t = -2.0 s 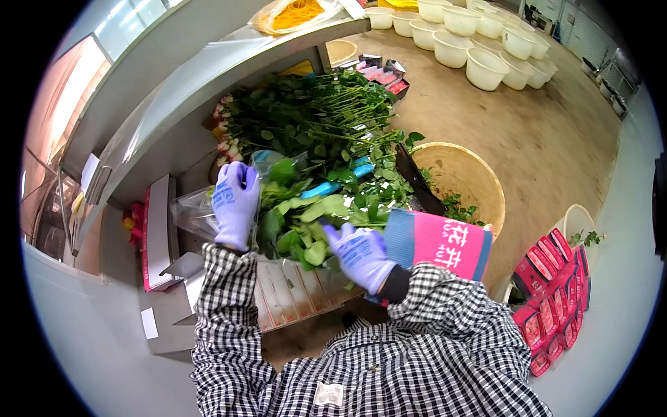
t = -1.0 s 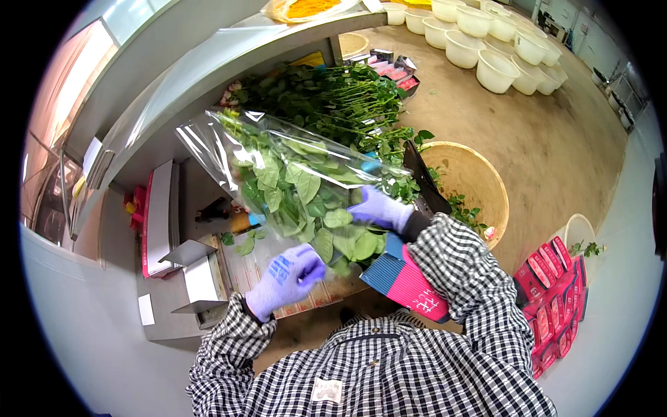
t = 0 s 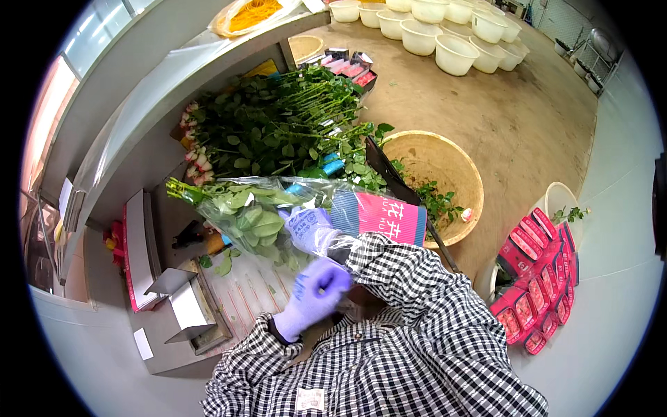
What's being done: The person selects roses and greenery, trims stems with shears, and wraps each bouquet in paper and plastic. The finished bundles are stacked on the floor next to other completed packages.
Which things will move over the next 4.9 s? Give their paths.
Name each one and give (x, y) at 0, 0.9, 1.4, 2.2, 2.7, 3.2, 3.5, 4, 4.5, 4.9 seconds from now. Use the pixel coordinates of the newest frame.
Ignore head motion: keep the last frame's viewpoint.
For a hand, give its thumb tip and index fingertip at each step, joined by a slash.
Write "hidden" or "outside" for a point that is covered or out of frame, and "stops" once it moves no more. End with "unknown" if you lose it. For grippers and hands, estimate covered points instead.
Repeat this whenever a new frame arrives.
rose bouquet in pink and blue wrapper: (328, 217) (331, 283) (342, 280) (504, 346) (552, 320) (536, 278) (514, 258) stops
clear plastic bouquet sleeve: (279, 221) (336, 284) (369, 290) (506, 348) (552, 314) (542, 271) (518, 257) (520, 259) (520, 259) hidden
left hand: (359, 287)/(357, 284) (384, 346)/(388, 341) (381, 336)/(383, 336) (479, 360)/(476, 368) (521, 237)/(528, 223) (524, 246)/(525, 246) (529, 238)/(530, 238) (521, 235)/(524, 228) (410, 333)/(411, 320) (275, 364)/(269, 349)
right hand: (291, 231)/(285, 217) (393, 267)/(376, 274) (397, 270)/(378, 275) (512, 366)/(507, 357) (549, 348)/(547, 343) (525, 295)/(524, 299) (504, 268)/(504, 270) (493, 288)/(486, 285) (459, 317)/(455, 313) (239, 327)/(234, 318)

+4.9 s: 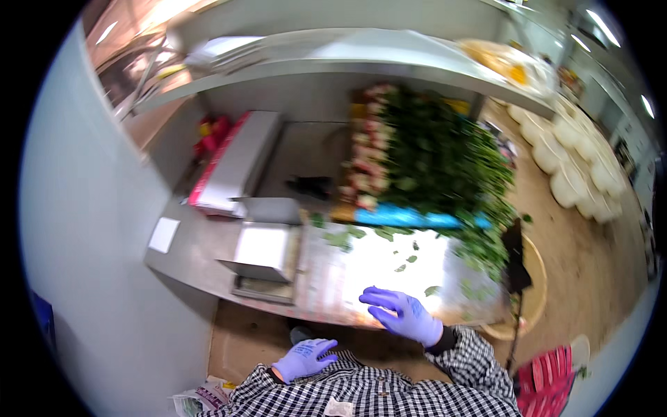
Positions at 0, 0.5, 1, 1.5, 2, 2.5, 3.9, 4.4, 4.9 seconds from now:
pink, blue and white wrapping sheet: (236, 162) (238, 167) (261, 234) (281, 256) (283, 266) (274, 257) (263, 260) stops
white corrugated cardboard strip: (224, 50) (224, 50) (224, 50) (224, 50) (252, 42) (319, 178) (314, 210) (294, 218) (253, 240)
left hand: (335, 361)/(334, 342) (190, 259)/(194, 249) (263, 256)/(275, 244) (275, 266)/(280, 247) (283, 268)/(287, 249) (271, 265)/(278, 243) (254, 250)/(257, 235) (255, 252)/(261, 239) (265, 270)/(274, 248)
right hand: (369, 311)/(365, 298) (221, 210)/(224, 204) (231, 281)/(231, 278) (223, 46)/(234, 37) (269, 4)/(277, 7) (298, 256)/(303, 254) (287, 242)/(301, 249) (275, 265)/(267, 240) (303, 237)/(304, 231)

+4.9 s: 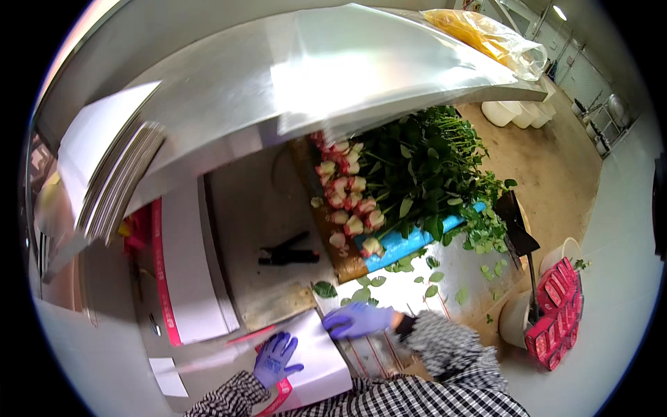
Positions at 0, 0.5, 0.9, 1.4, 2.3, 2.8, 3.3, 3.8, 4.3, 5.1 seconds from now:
pink, blue and white wrapping sheet: (304, 363) (302, 334) (299, 363) (304, 372) (301, 383) stops
white corrugated cardboard strip: (276, 354) (278, 350) (279, 346) (235, 358) stops
small bunch of pink roses: hidden hidden (430, 203) (347, 328) (353, 359) (325, 372) (368, 354) (366, 345) stops
pair of pink roses: hidden hidden hidden hidden hidden hidden hidden (402, 214) (543, 160) (326, 347)
left hand: (303, 367)/(294, 341) (300, 373)/(291, 347) (297, 366)/(292, 344) (302, 360)/(295, 341) (297, 377)/(297, 366) (299, 368)/(298, 356) (302, 370)/(303, 359) (297, 377)/(296, 367) (298, 375)/(297, 365) (302, 369)/(290, 341)
right hand: (336, 331)/(325, 318) (372, 162)/(376, 153) (441, 203)/(433, 179) (329, 361)/(316, 341) (325, 346)/(314, 338) (332, 364)/(327, 357) (324, 376)/(327, 371) (389, 236)/(383, 221) (546, 164)/(540, 153) (324, 355)/(310, 347)

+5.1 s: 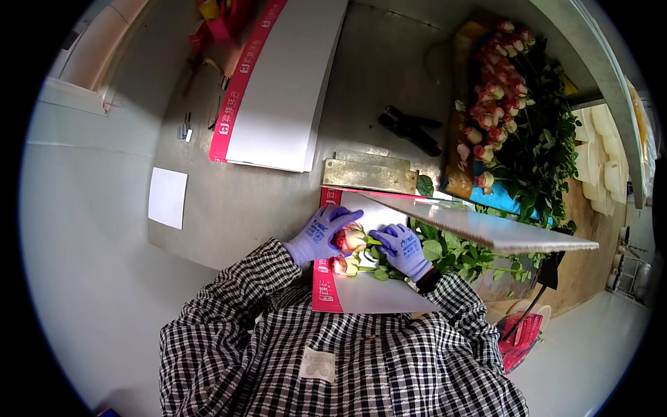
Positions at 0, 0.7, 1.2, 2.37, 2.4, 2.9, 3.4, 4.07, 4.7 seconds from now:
white corrugated cardboard strip: (443, 221) (443, 221) (443, 221) (443, 221) (443, 221) (415, 217) (371, 261) (366, 262) (363, 269)
pair of pink roses: (417, 246) (419, 246) (456, 244) stops
single pink and cream rose: (516, 195) (516, 195) (514, 199) (389, 246) (389, 242) (466, 232) (466, 232) hidden hidden
bunch of pink and cream roses: hidden hidden hidden hidden hidden hidden (540, 184) (526, 165) (526, 204)
left hand: (348, 252)/(357, 215) (346, 239)/(336, 213) (342, 245)/(347, 214) (343, 230)/(332, 212) (346, 229)/(334, 209) (343, 218)/(337, 199) (337, 265)/(358, 234) stops
right hand: (380, 248)/(372, 233) (373, 232)/(372, 215) (485, 192)/(488, 182) (370, 218)/(361, 203) (371, 219)/(363, 204) (407, 259)/(404, 238) (397, 284)/(382, 262) (517, 160)/(526, 143) (522, 209)/(523, 187)

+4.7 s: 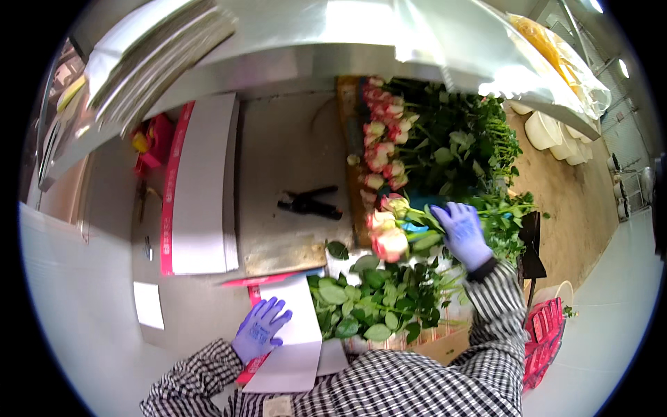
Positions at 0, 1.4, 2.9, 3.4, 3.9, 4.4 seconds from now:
bunch of pink and cream roses: (443, 225) (331, 316) (344, 305) (358, 303) (362, 311) (362, 311)
leafy bunch of pink roses: hidden hidden hidden (421, 165) (440, 178) (503, 171)
left hand: (282, 343)/(289, 314) (288, 346)/(283, 310) (287, 330)/(278, 306) (282, 330)/(282, 309) (275, 324)/(276, 315) (273, 325)/(276, 315)
right hand: (441, 232)/(431, 211) (324, 325)/(302, 309) (309, 308)/(301, 297) (305, 317)/(299, 306) (421, 152)/(427, 145) (445, 154)/(444, 147)

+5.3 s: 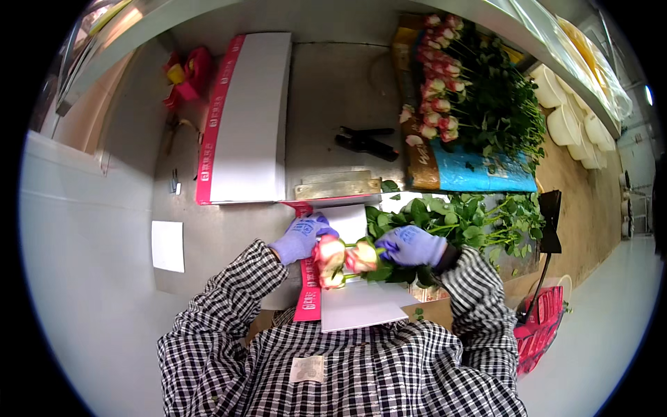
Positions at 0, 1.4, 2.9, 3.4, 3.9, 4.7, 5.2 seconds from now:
pink, blue and white wrapping sheet: (333, 261) (333, 261) (333, 261) (344, 237) (337, 254) (343, 249) (340, 247)
white corrugated cardboard strip: (354, 287) (354, 287) (347, 246) (355, 275) hidden hidden hidden
leafy bunch of pink roses: (417, 242) (391, 215) (438, 221) stops
black plier stapler: (366, 143) (366, 143) (366, 143) (366, 143) (366, 143) (365, 145) (407, 235)
left hand: (328, 248)/(334, 235) (338, 243)/(319, 228) (327, 252)/(332, 228) (334, 287)/(338, 269) (340, 225)/(339, 213) (361, 292)/(350, 255) (361, 284)/(352, 250)
right hand: (386, 253)/(381, 244) (356, 228)/(344, 212) (350, 225)/(372, 233) (363, 252)/(344, 243) (342, 254)/(351, 236) (364, 152)/(374, 141) (431, 246)/(423, 220)

